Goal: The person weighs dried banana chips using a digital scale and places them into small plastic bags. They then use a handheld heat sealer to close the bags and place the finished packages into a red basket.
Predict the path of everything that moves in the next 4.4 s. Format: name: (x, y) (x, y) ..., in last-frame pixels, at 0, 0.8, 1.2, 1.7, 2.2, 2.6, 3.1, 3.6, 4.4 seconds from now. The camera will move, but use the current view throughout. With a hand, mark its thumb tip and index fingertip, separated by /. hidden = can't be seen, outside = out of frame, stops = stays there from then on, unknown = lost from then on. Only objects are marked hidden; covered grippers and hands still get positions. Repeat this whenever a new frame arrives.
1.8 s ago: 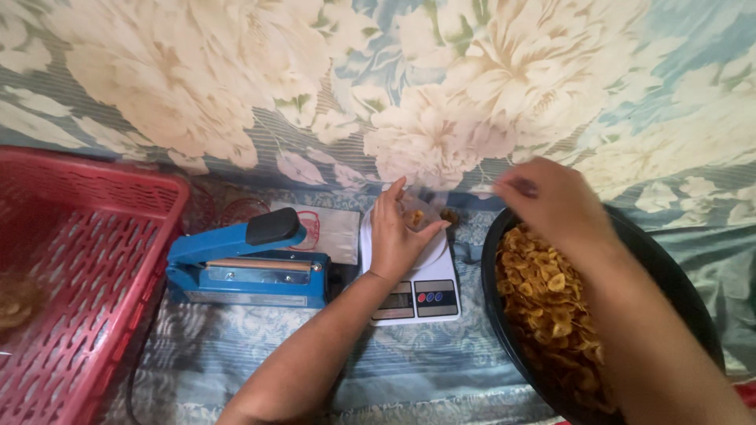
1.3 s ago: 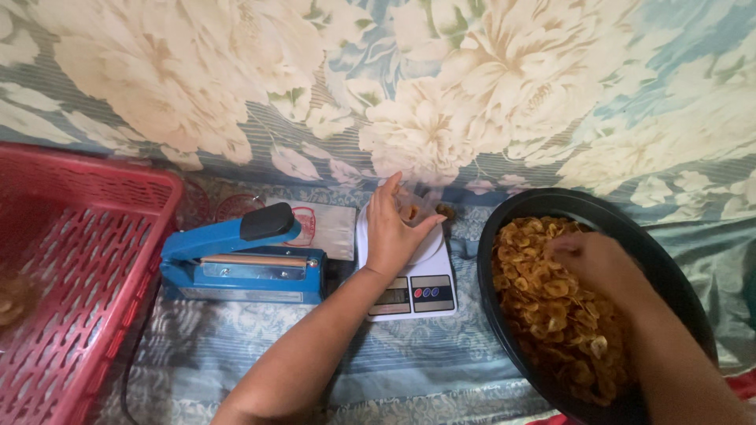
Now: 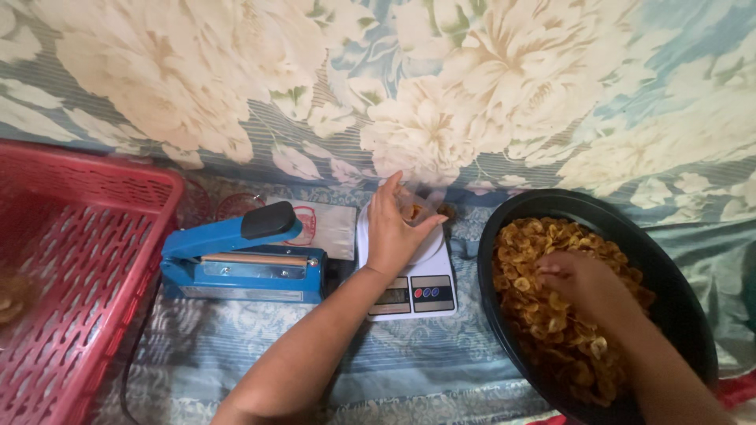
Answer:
small clear plastic bag: (419, 205) (423, 202) (422, 202) (425, 198) (426, 203) (426, 201) (428, 201) (425, 199) (446, 210)
left hand: (442, 219)/(398, 171) (444, 221)/(401, 172) (436, 215)/(401, 172) (430, 216)/(403, 168) (439, 220)/(405, 171) (440, 217)/(405, 168) (442, 218)/(407, 168) (444, 220)/(405, 162) (443, 171)/(433, 177)
right hand: (542, 279)/(541, 267) (445, 176)/(442, 168) (505, 263)/(508, 250) (530, 216)/(525, 214) (453, 181)/(452, 166) (522, 246)/(527, 230) (529, 204)/(534, 202) (459, 210)/(442, 196) (488, 206)/(477, 187)

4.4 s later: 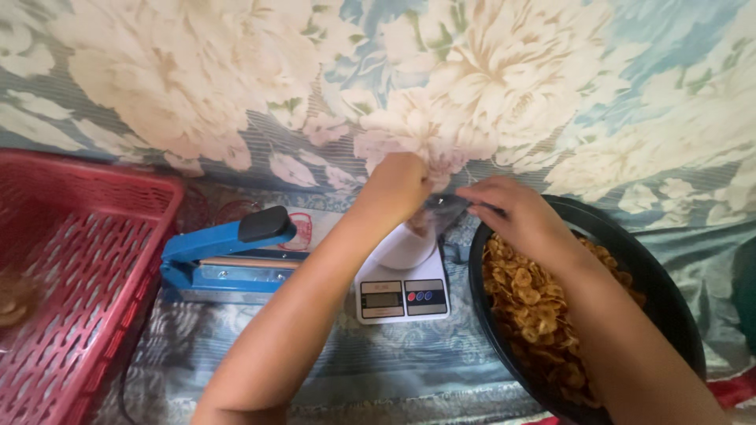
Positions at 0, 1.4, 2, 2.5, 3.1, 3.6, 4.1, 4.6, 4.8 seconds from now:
left hand: (429, 176)/(420, 182) (423, 196)/(431, 177) (422, 195)/(431, 175) (417, 191)/(431, 172) (420, 194)/(436, 173) (422, 195)/(427, 178) (406, 184)/(410, 164) stops
right hand: (472, 209)/(461, 191) (508, 193)/(509, 186) (529, 211)/(530, 201) (515, 266)/(527, 267) (540, 248)/(539, 242) (454, 184)/(448, 161) (536, 297)/(534, 267) (557, 251)/(552, 241) (550, 247)/(547, 241)

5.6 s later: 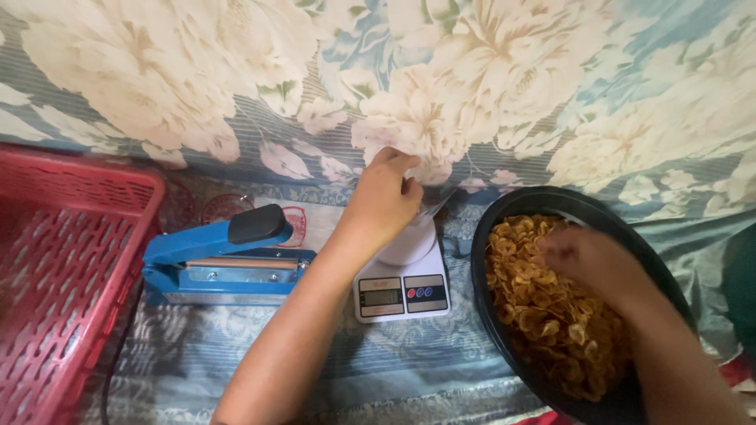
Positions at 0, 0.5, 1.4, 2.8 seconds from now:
right hand: (540, 259)/(543, 246) (545, 275)/(549, 267) (546, 249)/(551, 237) (561, 269)/(560, 254)

